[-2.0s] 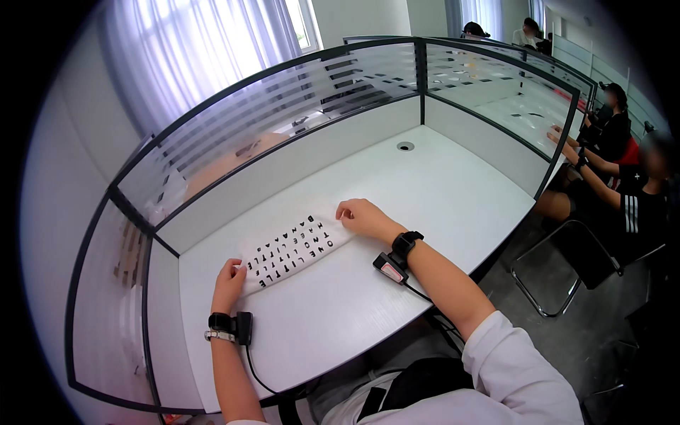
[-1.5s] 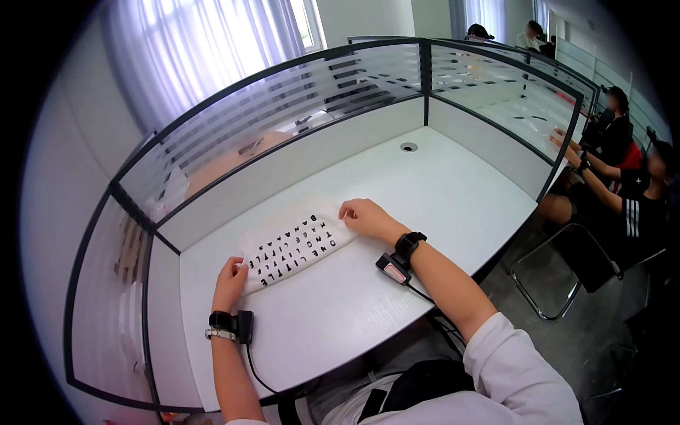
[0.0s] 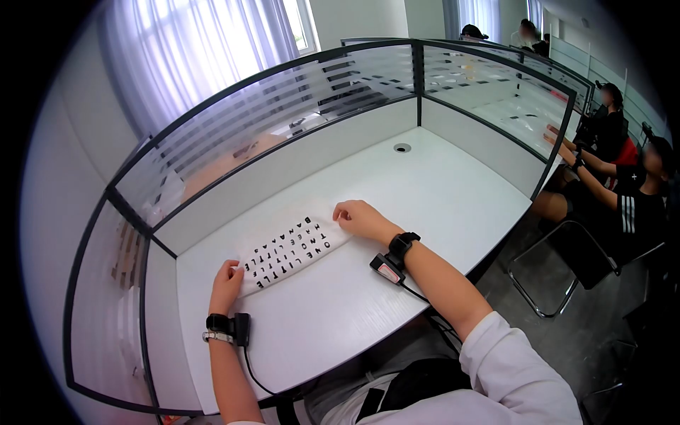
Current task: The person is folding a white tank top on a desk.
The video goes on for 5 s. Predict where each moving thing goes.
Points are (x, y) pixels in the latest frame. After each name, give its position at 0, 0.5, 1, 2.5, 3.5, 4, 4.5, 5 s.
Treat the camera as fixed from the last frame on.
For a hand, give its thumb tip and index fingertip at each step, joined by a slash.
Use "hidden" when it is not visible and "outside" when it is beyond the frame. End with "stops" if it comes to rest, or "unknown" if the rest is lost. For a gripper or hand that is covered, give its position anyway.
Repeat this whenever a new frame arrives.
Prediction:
white tank top with black lettering: (289, 248) (289, 247) (289, 247) (291, 246) (293, 265) stops
left hand: (240, 266)/(239, 263) (241, 266)/(239, 263) (240, 266)/(238, 263) (241, 266)/(238, 264) (242, 275)/(246, 278) (246, 271)/(249, 276) (249, 272)/(250, 276) (249, 279)/(250, 275)
right hand: (342, 218)/(337, 217) (341, 217)/(337, 216) (341, 217)/(337, 216) (343, 213)/(338, 202) (330, 231)/(341, 231) (325, 216)/(338, 219) (328, 227)/(330, 224) (328, 224)/(330, 221)

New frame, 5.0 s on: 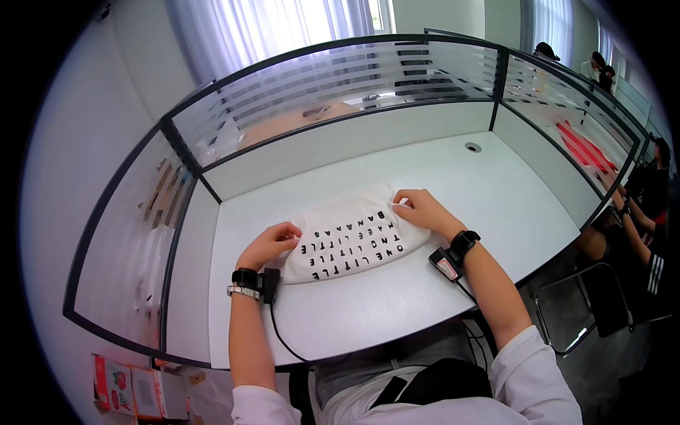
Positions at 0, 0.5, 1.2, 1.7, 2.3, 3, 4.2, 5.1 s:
left hand: (297, 240)/(299, 237) (276, 220)/(283, 216) (288, 241)/(294, 238) (294, 224)/(300, 222) (287, 215)/(280, 198) (298, 228)/(291, 235) (299, 233)/(299, 229) (299, 234)/(298, 230)
right hand: (395, 205)/(396, 203) (404, 187)/(405, 186) (403, 205)/(412, 205) (396, 196)/(389, 194) (412, 178)/(415, 167) (396, 238)/(394, 218) (385, 228)/(385, 223) (388, 212)/(390, 213)

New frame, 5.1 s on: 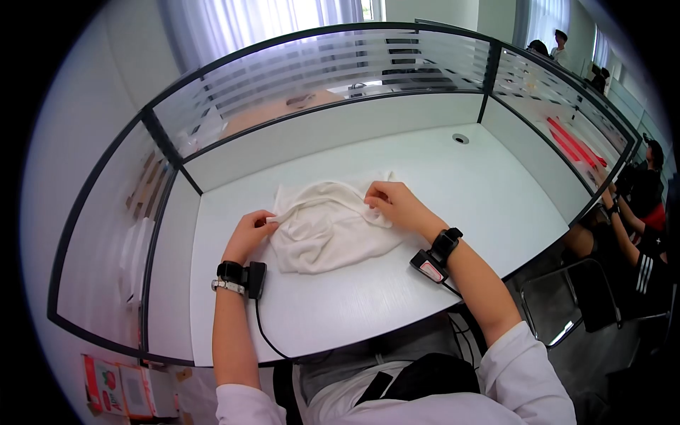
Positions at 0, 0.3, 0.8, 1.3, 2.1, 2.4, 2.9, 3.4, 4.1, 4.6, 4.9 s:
right hand: (368, 201)/(370, 202) (433, 137)/(427, 147) (398, 168)/(401, 161) (357, 208)/(357, 205) (360, 207)/(364, 207) (363, 203)/(366, 200) (371, 184)/(372, 188) (370, 194)/(370, 192) (357, 208)/(358, 207) (369, 193)/(365, 190) (368, 183)/(364, 184)

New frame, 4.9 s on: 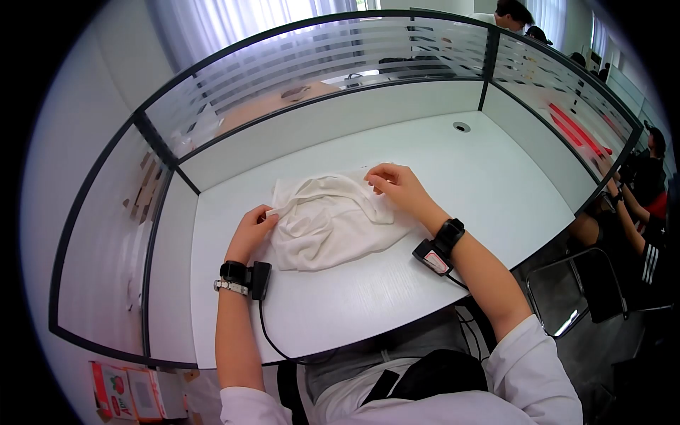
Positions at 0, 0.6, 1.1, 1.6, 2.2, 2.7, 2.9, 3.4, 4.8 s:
white tank top with black lettering: (336, 219) (336, 219) (336, 219) (337, 219) (338, 219) (337, 219) (337, 219) (336, 219) (260, 153)
right hand: (369, 175)/(365, 176) (400, 149)/(397, 154) (441, 137)/(435, 146) (401, 157)/(402, 153) (379, 198)/(379, 196) (379, 198)/(380, 196) (379, 198)/(379, 196) (379, 197)/(379, 196) outside

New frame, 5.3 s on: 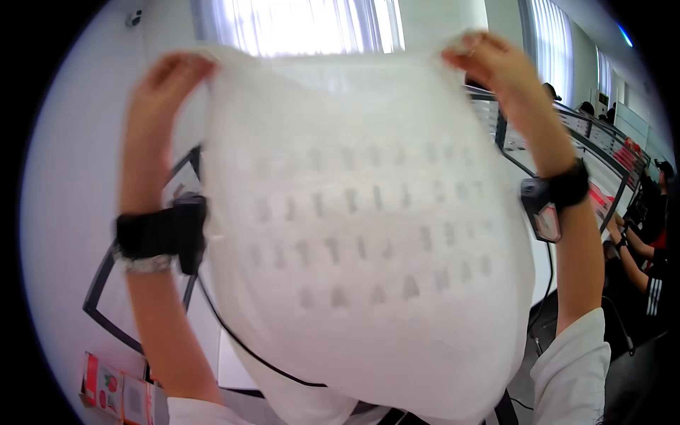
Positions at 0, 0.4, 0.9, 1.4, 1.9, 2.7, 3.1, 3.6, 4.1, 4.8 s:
white tank top with black lettering: (361, 234) (377, 246) (385, 260) (378, 253) (378, 252) (369, 244) (372, 241) (363, 236) (354, 228) (370, 252)
left hand: (199, 59)/(207, 54) (329, 200)/(325, 179) (329, 246)/(322, 230) (331, 233)/(320, 217) (355, 216)/(344, 206) (329, 205)/(328, 185) (333, 215)/(337, 207) (326, 210)/(333, 203) (289, 216)/(290, 219) (310, 320)/(298, 318)
right hand: (465, 34)/(454, 36) (400, 198)/(392, 180) (423, 231)/(420, 215) (416, 223)/(413, 206) (376, 204)/(376, 198) (383, 196)/(380, 180) (385, 192)/(381, 187) (383, 198)/(377, 197) (391, 177)/(386, 180) (388, 333)/(383, 331)

